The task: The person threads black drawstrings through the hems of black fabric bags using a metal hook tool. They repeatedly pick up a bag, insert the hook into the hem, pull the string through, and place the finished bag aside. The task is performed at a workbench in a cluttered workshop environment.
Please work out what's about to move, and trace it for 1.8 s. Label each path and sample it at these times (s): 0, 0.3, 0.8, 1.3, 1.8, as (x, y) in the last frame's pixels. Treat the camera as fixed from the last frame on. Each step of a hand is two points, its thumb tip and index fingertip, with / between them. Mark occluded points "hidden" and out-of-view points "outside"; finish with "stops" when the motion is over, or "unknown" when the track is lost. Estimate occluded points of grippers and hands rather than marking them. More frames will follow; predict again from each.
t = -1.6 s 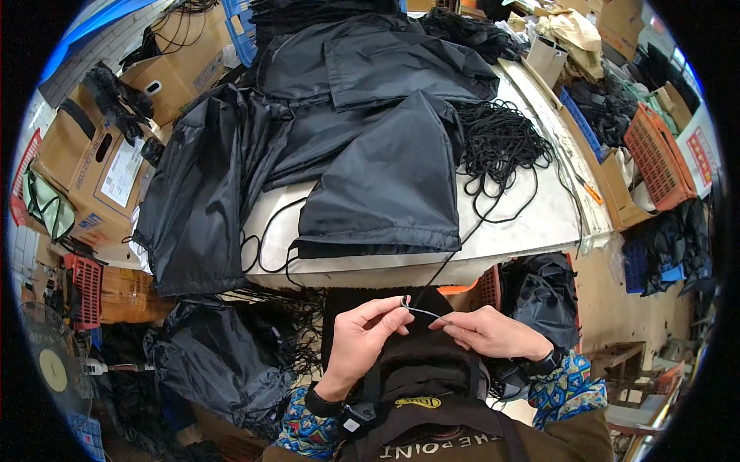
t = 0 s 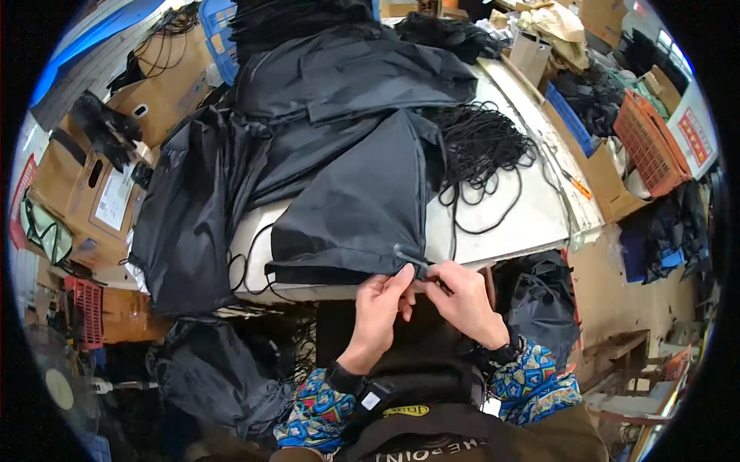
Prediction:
black fabric bag: (361, 208) (329, 219) (327, 222) (321, 212) (381, 201)
metal hook tool: (419, 262) (388, 270) (413, 294) (451, 274) hidden
black drawstring: (454, 237) (449, 242) (451, 249) (443, 271) hidden
left hand: (407, 266)/(415, 273) (371, 283)/(382, 286) (378, 280)/(386, 285) (394, 260)/(405, 276) (401, 270)/(406, 283)
right hand: (431, 279)/(431, 267) (405, 285)/(405, 278) (430, 302)/(439, 302) (493, 285)/(486, 272) (466, 290)/(464, 283)

